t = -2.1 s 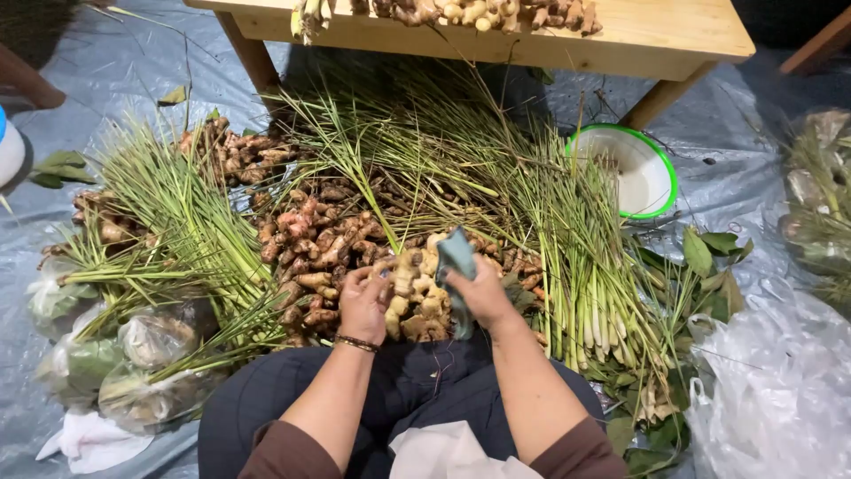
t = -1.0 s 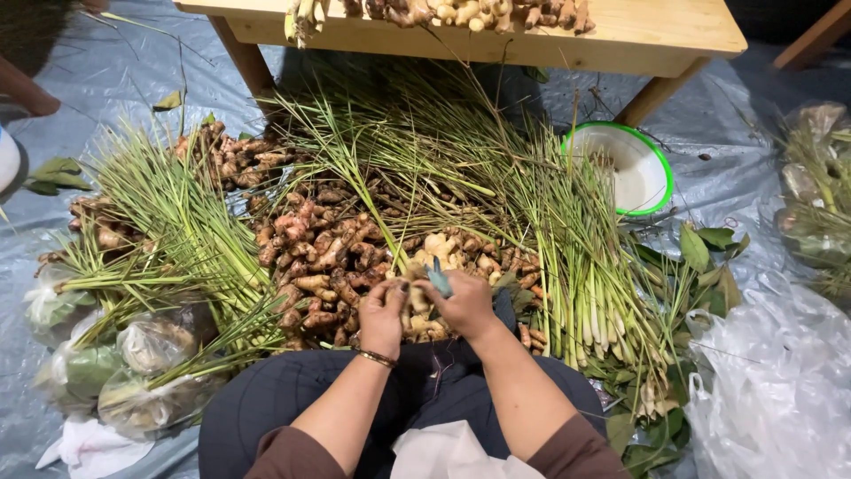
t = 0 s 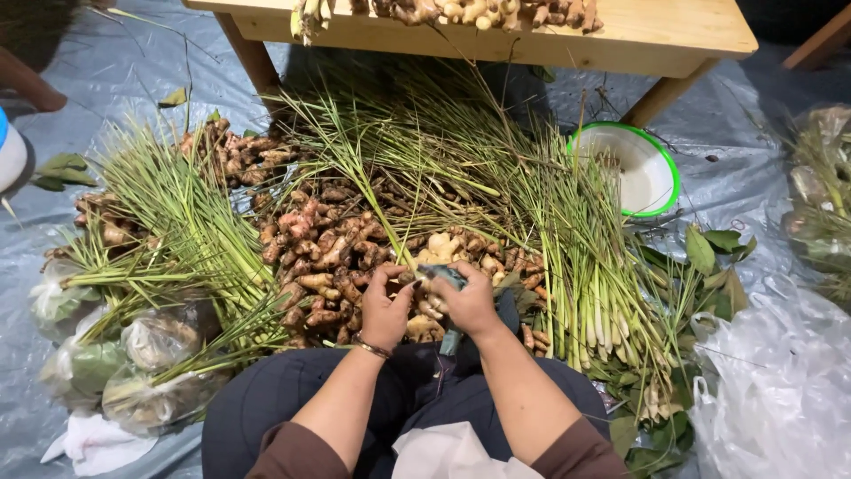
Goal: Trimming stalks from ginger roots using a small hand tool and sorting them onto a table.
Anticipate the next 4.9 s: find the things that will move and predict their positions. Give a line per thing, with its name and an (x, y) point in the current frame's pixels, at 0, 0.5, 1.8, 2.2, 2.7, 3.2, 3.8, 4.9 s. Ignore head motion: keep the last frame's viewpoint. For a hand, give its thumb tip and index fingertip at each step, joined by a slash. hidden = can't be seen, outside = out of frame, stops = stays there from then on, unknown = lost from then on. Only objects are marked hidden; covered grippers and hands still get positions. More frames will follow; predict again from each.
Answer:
blue-grey cloth: (444, 278) (444, 268) (419, 268) (439, 277) (390, 337) (424, 341) (425, 354) (433, 345)
branched knobbly ginger root: (410, 281) (411, 280) (411, 285) (415, 279) (381, 259) (393, 274) (406, 269) (445, 101)
left hand: (413, 285)/(406, 269) (411, 291)/(394, 288) (419, 294)/(410, 288) (415, 291)/(407, 278) (382, 276)/(374, 271) (392, 282)/(384, 280) (400, 278)/(395, 273) (419, 324)/(429, 302)
right hand: (432, 283)/(437, 277) (441, 270)/(441, 269) (444, 274)/(428, 261) (442, 275)/(431, 268) (399, 332)/(396, 326) (433, 311)/(428, 302) (420, 294)/(418, 283) (454, 129)/(446, 119)

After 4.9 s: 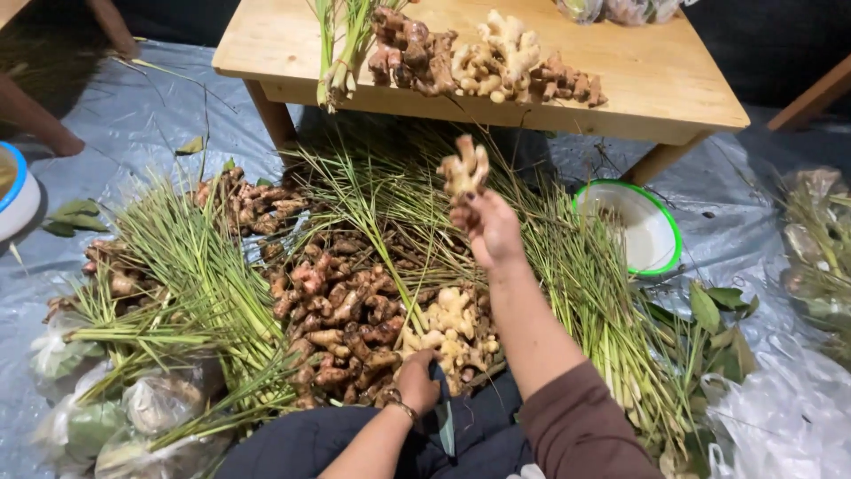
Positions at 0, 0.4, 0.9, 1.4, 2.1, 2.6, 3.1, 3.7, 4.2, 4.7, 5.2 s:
blue-grey cloth: (443, 406) (447, 401) (449, 400) (449, 400) (449, 399) (450, 405) (444, 406) (459, 353) (461, 349) (468, 337) (424, 365)
branched knobbly ginger root: (464, 169) (455, 56) (453, 45) (471, 45) (472, 31) (458, 58) (458, 58) hidden hidden hidden hidden
long brown ginger root: hidden hidden hidden hidden hidden hidden hidden hidden hidden (373, 341) (405, 351)
left hand: (429, 383)/(439, 359) (432, 385)/(445, 361) (437, 385)/(446, 362) (437, 385)/(446, 362) (435, 384)/(445, 362) (438, 384)/(447, 362) (425, 368)/(415, 342) (382, 338)/(372, 326) (356, 346)/(349, 329) (375, 352)/(363, 342) (407, 357)/(393, 352)
right hand: (474, 197)/(465, 185) (460, 78)/(461, 82) (461, 88)/(465, 40) (454, 96)/(452, 47) (460, 64)/(459, 36) (450, 83)/(455, 44) (437, 362)/(432, 349) (479, 352)/(477, 320) (471, 348)/(467, 318) (486, 335)/(488, 307) (430, 374)/(425, 347)

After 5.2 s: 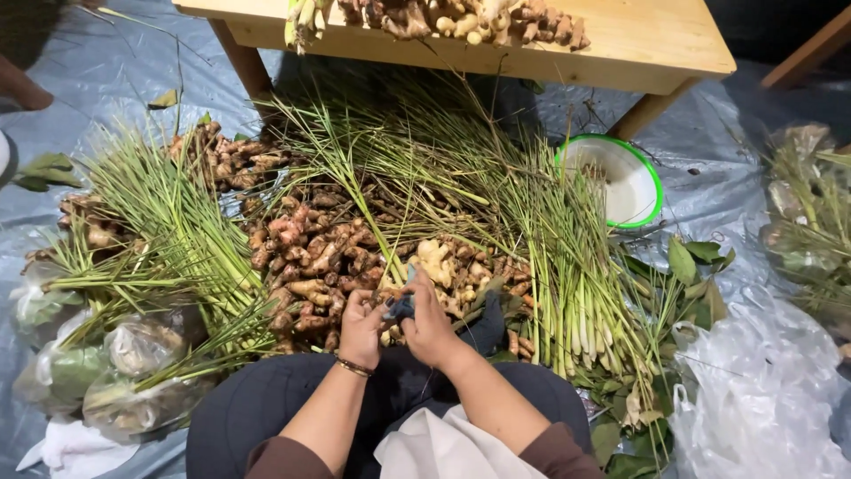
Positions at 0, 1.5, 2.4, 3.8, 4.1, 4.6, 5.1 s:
blue-grey cloth: (402, 306) (403, 311) (431, 277) (436, 293) (452, 276) (438, 285) (453, 292)
long brown ginger root: (386, 297) (375, 303) (396, 297) (418, 311) (411, 279) (409, 318) (412, 279)
left hand: (387, 301)/(374, 298) (390, 296)/(393, 314) (414, 318)/(409, 314) (419, 319)/(411, 326) (398, 295)/(400, 293) (414, 323)/(412, 312) (402, 309)/(402, 300)
right hand: (407, 314)/(402, 289) (401, 315)/(402, 299) (431, 291)/(420, 259) (436, 299)/(432, 294) (460, 249)/(447, 254) (433, 276)/(435, 290) (470, 251)/(456, 271)

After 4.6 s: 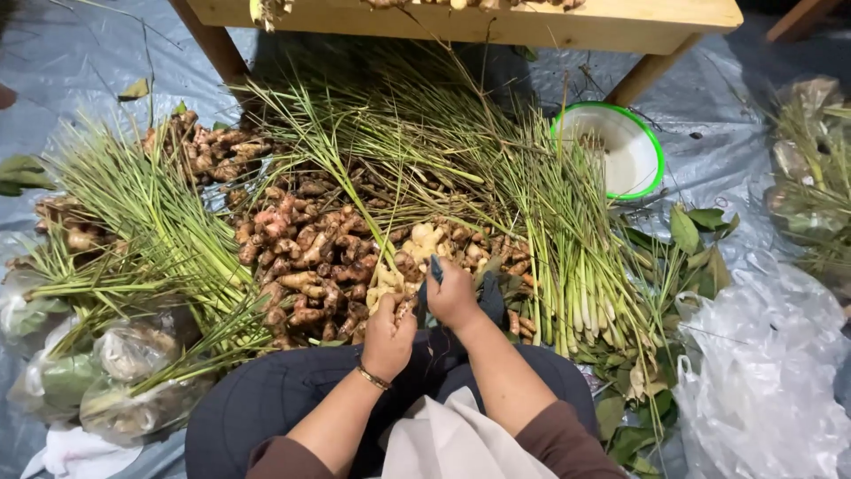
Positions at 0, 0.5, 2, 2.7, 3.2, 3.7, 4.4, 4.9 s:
blue-grey cloth: (433, 273) (449, 279) (423, 272) (436, 266) (421, 277) (426, 283) (419, 287) (434, 293)
long brown ginger root: (404, 309) (406, 268) (404, 272) (406, 272) (406, 294) (399, 304) (388, 301) (374, 308)
left hand: (410, 313)/(407, 301) (397, 300)/(396, 290) (398, 306)/(402, 295) (385, 293)/(390, 285) (402, 300)/(399, 291) (389, 291)/(396, 294) (402, 313)/(391, 298) (394, 297)/(388, 306)
right hand: (428, 264)/(430, 278) (465, 237)/(452, 257) (423, 275)/(412, 260) (426, 273)/(426, 270) (406, 290)/(418, 281) (408, 280)/(417, 269) (409, 282)/(414, 297) (413, 280)/(413, 300)

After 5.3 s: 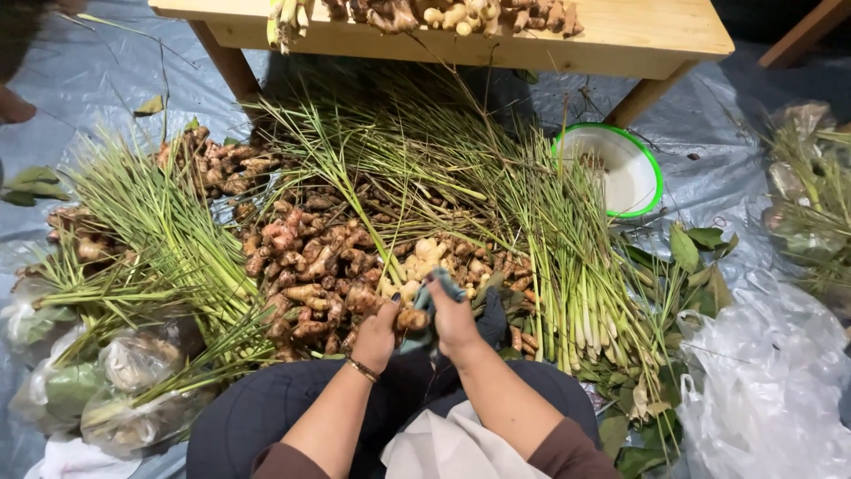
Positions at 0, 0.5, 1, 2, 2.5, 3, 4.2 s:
blue-grey cloth: (437, 293) (415, 312) (458, 287) (465, 270) (424, 286) (457, 269) (448, 274)
long brown ginger root: (395, 313) (426, 356) (439, 350) (396, 281) (407, 282) (388, 283) (411, 293)
left hand: (399, 294)/(403, 329) (422, 351)/(412, 361) (434, 358)/(421, 348) (404, 297)/(408, 303) (408, 308)/(416, 294) (399, 300)/(402, 288) (409, 312)/(409, 297)
right hand: (434, 277)/(422, 295) (404, 309)/(405, 300) (464, 259)/(450, 270) (481, 254)/(452, 248) (421, 299)/(429, 275) (440, 255)/(442, 257) (441, 280)/(437, 275)

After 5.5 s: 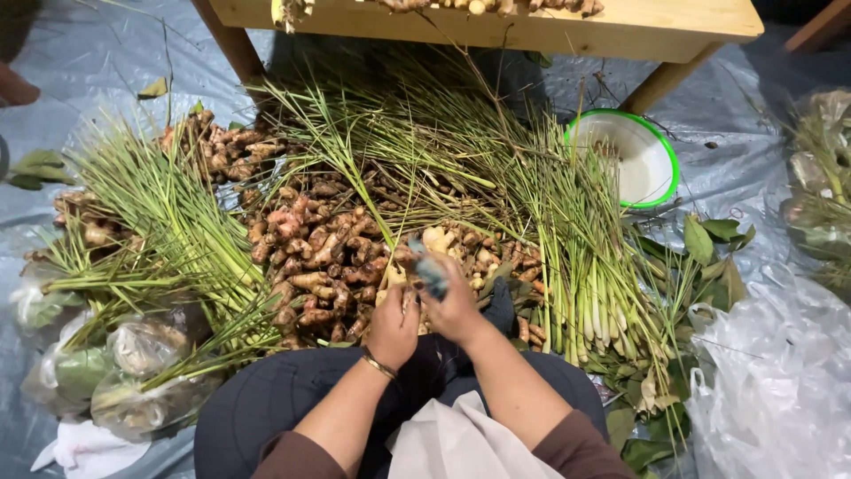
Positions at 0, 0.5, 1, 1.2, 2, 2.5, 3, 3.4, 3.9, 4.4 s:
blue-grey cloth: (429, 273) (456, 261) (444, 278) (424, 287) (405, 295) (453, 271) (416, 290) (470, 261) (475, 258) (461, 265)
long brown ginger root: (406, 271) (423, 288) (391, 279) (391, 292) (411, 294) (423, 296) (399, 284) (407, 275) (411, 276) (410, 294)
left hand: (412, 295)/(412, 297) (422, 308)/(412, 281) (383, 271)/(379, 278) (402, 289)/(395, 301) (420, 307)/(415, 302) (430, 316)/(425, 305) (391, 280)/(396, 274) (425, 301)/(427, 321) (416, 289)/(412, 309) (432, 316)/(433, 310)
right hand: (409, 281)/(422, 253) (442, 254)/(440, 266) (434, 274)/(436, 247) (426, 299)/(422, 280) (417, 306)/(397, 268) (450, 259)/(443, 259) (415, 294)/(414, 286) (463, 253)/(454, 270) (490, 243)/(469, 244) (459, 254)/(452, 261)

